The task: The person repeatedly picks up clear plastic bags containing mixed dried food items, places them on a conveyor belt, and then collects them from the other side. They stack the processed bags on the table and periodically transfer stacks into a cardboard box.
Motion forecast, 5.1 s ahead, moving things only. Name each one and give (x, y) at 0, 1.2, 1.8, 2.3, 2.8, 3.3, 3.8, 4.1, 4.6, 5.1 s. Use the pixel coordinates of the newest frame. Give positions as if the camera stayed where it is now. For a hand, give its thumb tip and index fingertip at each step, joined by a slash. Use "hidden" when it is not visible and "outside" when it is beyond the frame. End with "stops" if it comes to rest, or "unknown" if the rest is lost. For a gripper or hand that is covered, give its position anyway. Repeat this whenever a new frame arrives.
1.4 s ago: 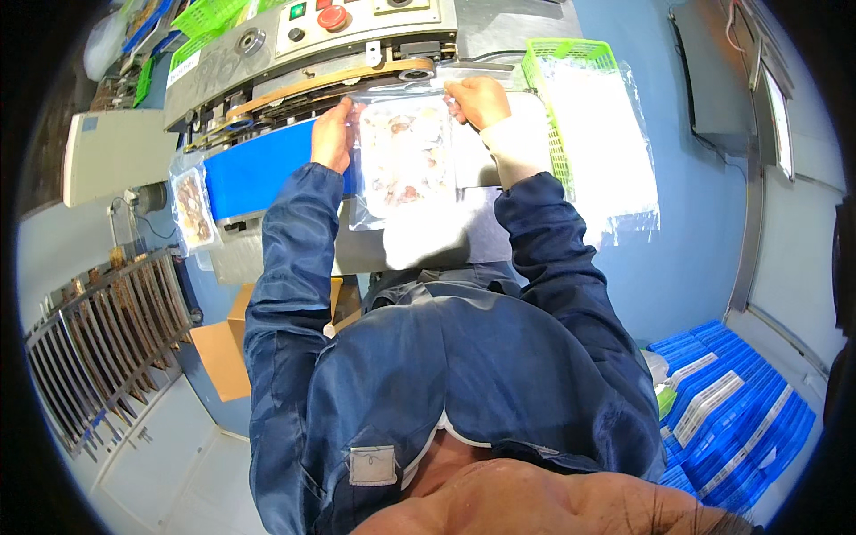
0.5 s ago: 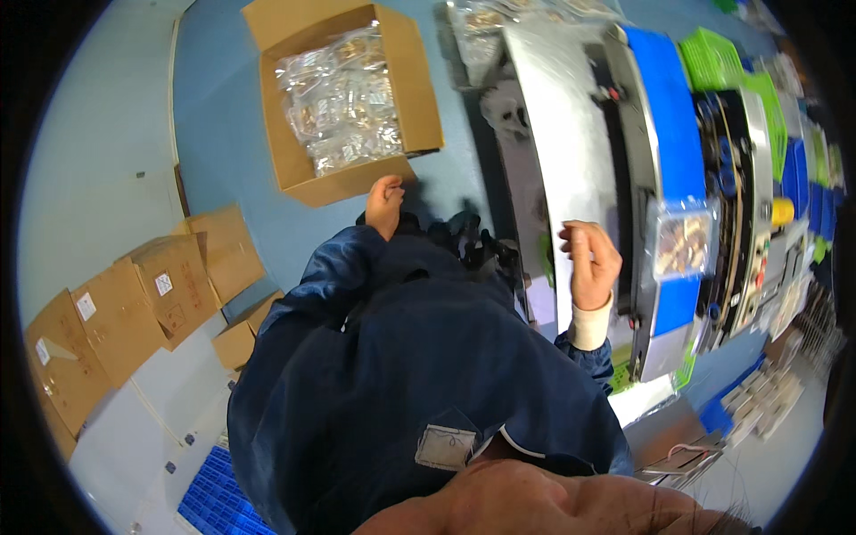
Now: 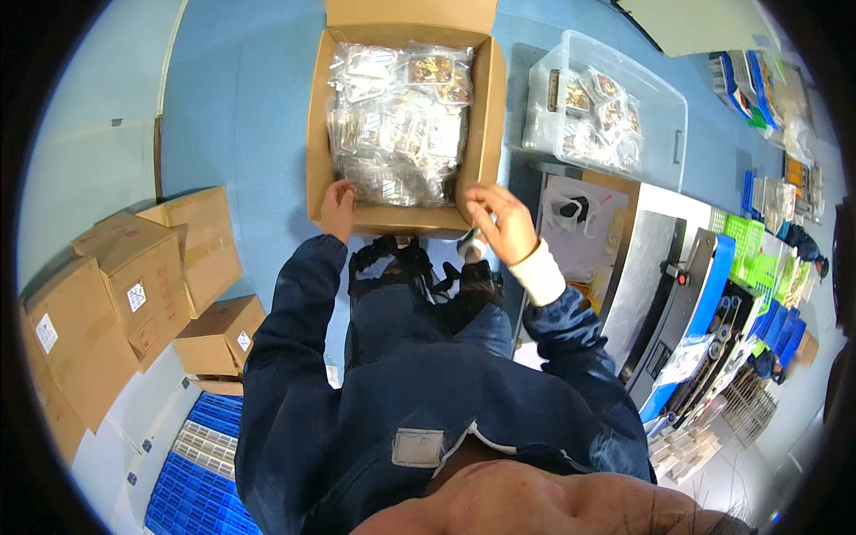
stack of bagged dried mushroom trays: (374, 131) (365, 83) (390, 116) (382, 121) (408, 196) (596, 244) (634, 315) stops
stack of bagged dried mushroom trays: hidden hidden hidden hidden hidden hidden (443, 66) (443, 66) (437, 91) (466, 181)
left hand: (349, 191)/(350, 184) (361, 113)/(354, 116) (371, 137)/(373, 137) (359, 148)/(357, 140) (375, 134)/(388, 130) (538, 223)/(543, 186) (443, 166)/(442, 160) (418, 104)/(419, 88) (411, 101)/(425, 95) (437, 102)/(428, 100)
right hand: (475, 207)/(476, 197) (393, 74)/(392, 54) (409, 133)/(409, 135) (403, 134)/(403, 96) (425, 199)/(427, 163) (589, 264)/(602, 251) (640, 349)/(635, 346) (572, 398)/(565, 398) (481, 243)/(480, 237) (473, 211)/(489, 196)

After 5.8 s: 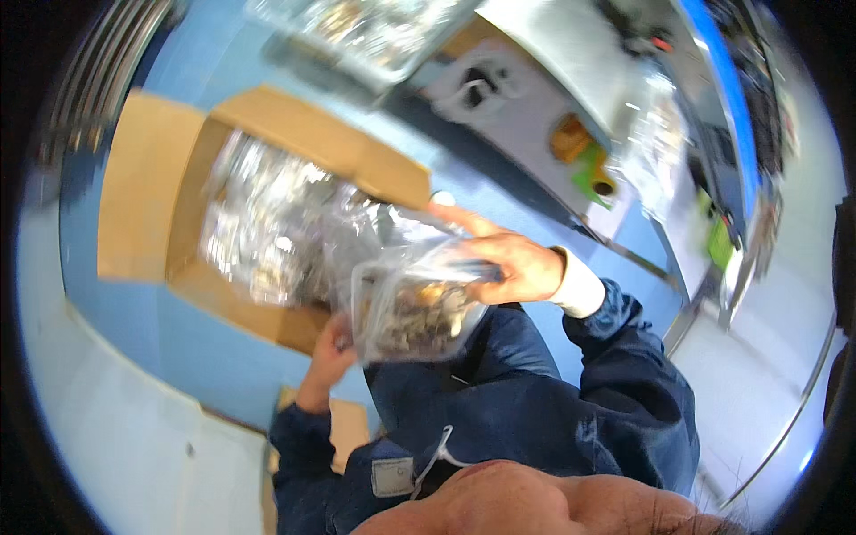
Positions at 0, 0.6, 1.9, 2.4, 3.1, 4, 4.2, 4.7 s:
stack of bagged dried mushroom trays: (415, 308) (535, 176) (652, 125) stops
clear bag with tray of dried mushrooms: hidden hidden hidden (264, 276) (280, 305) (430, 291) (432, 298) (571, 321)
clear bag with tray of dried mushrooms: hidden hidden hidden hidden hidden (296, 244) (298, 242) (319, 248)
left hand: (359, 346)/(351, 309) (512, 201)/(481, 131) (659, 194)/(673, 180) (309, 282)/(304, 280) (295, 317)/(288, 320) (357, 245)/(341, 223) (363, 247)/(345, 224) (332, 291)/(309, 273)
right hand: (480, 289)/(442, 258) (698, 223)/(707, 187) (699, 232)/(718, 217) (435, 269)/(420, 253) (344, 296)/(338, 273) (454, 301)/(454, 272) (453, 310)/(449, 280) (574, 342)/(583, 291)

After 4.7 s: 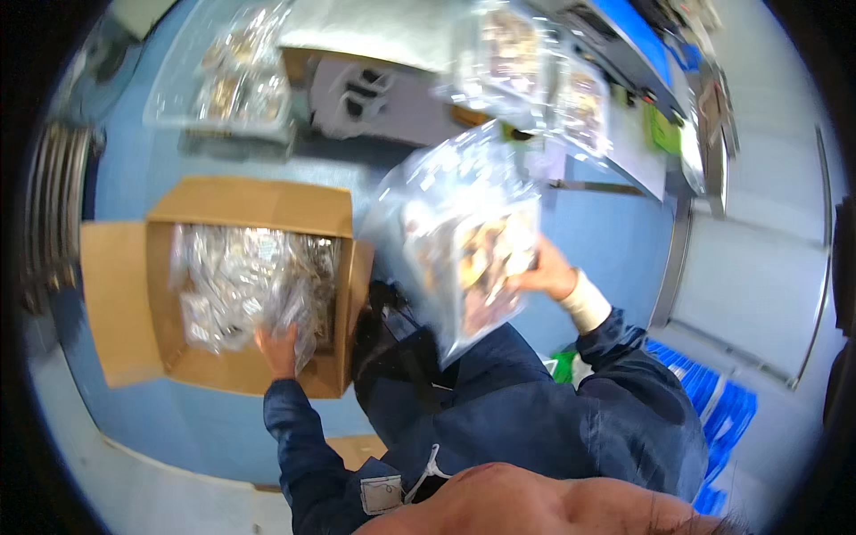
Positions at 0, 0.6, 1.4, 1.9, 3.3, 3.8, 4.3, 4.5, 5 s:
clear bag with tray of dried mushrooms: (484, 265) (606, 141) (618, 143) stops
clear bag with tray of dried mushrooms: (274, 297) (497, 266) (700, 245) (658, 188) hidden hidden (650, 159) stops
clear bag with tray of dried mushrooms: hidden hidden hidden hidden hidden hidden (326, 293) (519, 234) (688, 199)
clear bag with tray of dried mushrooms: hidden hidden hidden hidden (198, 318) (195, 322) (294, 357) (461, 303) (539, 83)
left hand: (294, 330)/(269, 321) (525, 322)/(550, 274) (705, 224)/(713, 187) (663, 233)/(653, 214) (232, 282)/(209, 304) (217, 338)/(203, 335) (304, 391)/(289, 364) (450, 334)/(422, 290) (538, 100)/(526, 79)
right hand: (510, 286)/(503, 231) (616, 149)/(611, 132) (707, 224)/(690, 191) (661, 177)/(652, 172) (572, 316)/(573, 315) (553, 311)/(553, 311) (449, 288)/(426, 259) (556, 256)/(538, 207) (685, 216)/(685, 201)

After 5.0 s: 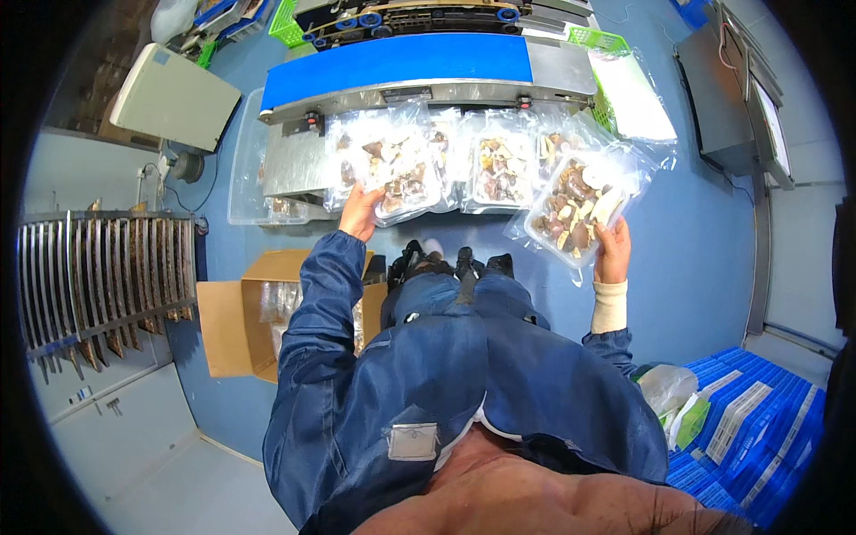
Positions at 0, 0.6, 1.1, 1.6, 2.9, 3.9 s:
clear bag with tray of dried mushrooms: (559, 147) (559, 147) (559, 147) (559, 147) (559, 147) (567, 178)
clear bag with tray of dried mushrooms: (576, 209) (540, 161) (604, 102) (588, 70) (516, 61) (352, 10)
clear bag with tray of dried mushrooms: (397, 170) (391, 130) stops
left hand: (384, 192)/(381, 176) (494, 106)/(502, 106) (548, 58)/(555, 65) (542, 38)/(547, 45) (468, 29)/(477, 31) (551, 146)/(548, 137)
right hand: (599, 225)/(606, 205) (563, 169)/(563, 145) (620, 84)/(609, 83) (610, 57)/(601, 62) (540, 34)/(539, 46) (605, 166)/(604, 170)

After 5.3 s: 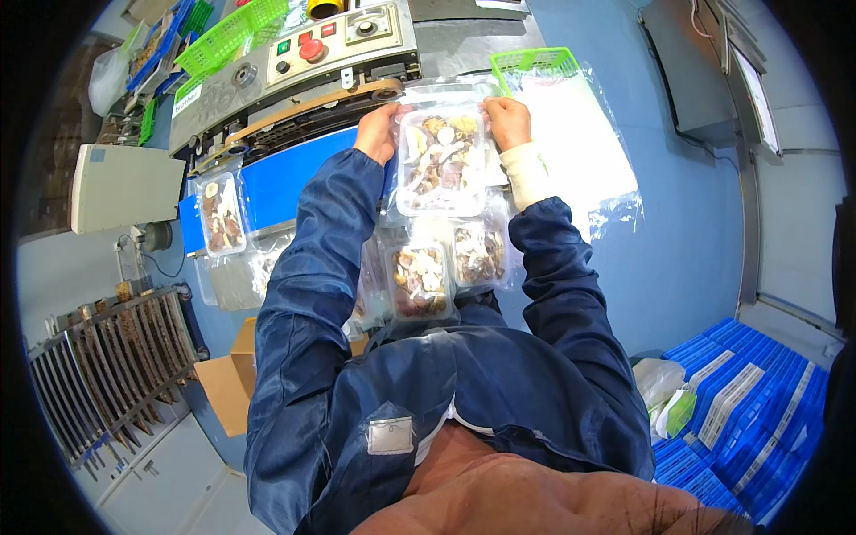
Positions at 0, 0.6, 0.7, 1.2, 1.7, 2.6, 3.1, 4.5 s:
clear bag with tray of dried mushrooms: (420, 278) (420, 278) (420, 278) (420, 278) (434, 278) (458, 169) (437, 158) (245, 207)
clear bag with tray of dried mushrooms: (441, 160) (392, 168) (385, 168) (242, 212) (242, 212) (242, 212) (242, 212) hidden
left hand: (396, 105)/(408, 106) (345, 117)/(355, 117) (339, 122)/(348, 121) (303, 260)/(298, 248) (390, 254)/(387, 240) (414, 105)/(425, 108) (385, 105)/(400, 107) (438, 250)/(437, 241)
right hand: (486, 101)/(481, 108) (431, 98)/(435, 110) (423, 99)/(429, 112) (475, 226)/(476, 230) (472, 245)/(467, 245) (506, 105)/(501, 113) (472, 90)/(471, 102) (494, 234)/(505, 221)

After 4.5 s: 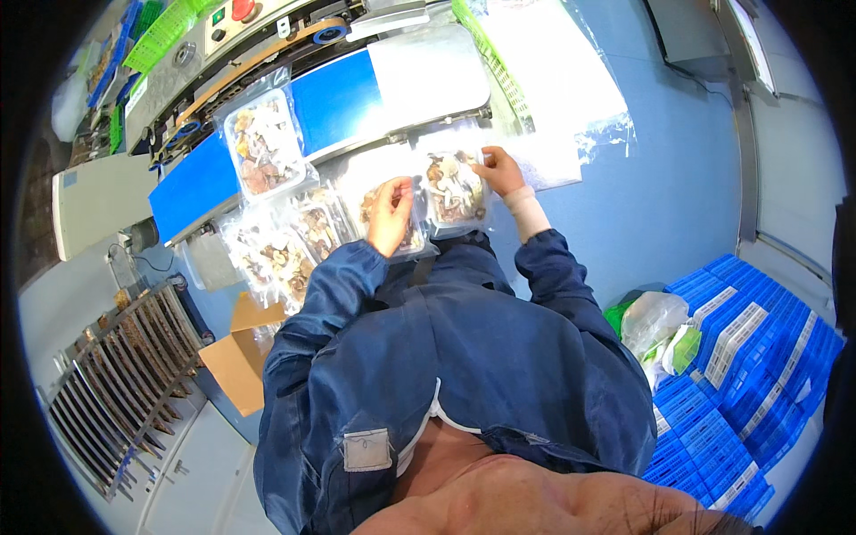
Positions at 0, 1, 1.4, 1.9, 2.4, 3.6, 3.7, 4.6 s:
clear bag with tray of dried mushrooms: (374, 211) (374, 211) (374, 211) (374, 211) (374, 211) (434, 168) (438, 160) (427, 115)
clear bag with tray of dried mushrooms: (455, 187) (420, 97) (381, 81) (310, 100) (175, 207) stops
left hand: (410, 192)/(408, 182) (372, 47)/(387, 49) (342, 52)/(358, 51) (303, 71)/(313, 70) (258, 125)/(244, 121) (348, 112)/(364, 115) (349, 93)/(367, 93) (349, 49)/(361, 46)
right hand: (472, 167)/(484, 153) (478, 42)/(477, 48) (440, 31)/(442, 37) (386, 37)/(392, 44) (365, 48)/(368, 61) (482, 97)/(472, 105) (483, 80)/(473, 90) (475, 27)/(465, 36)

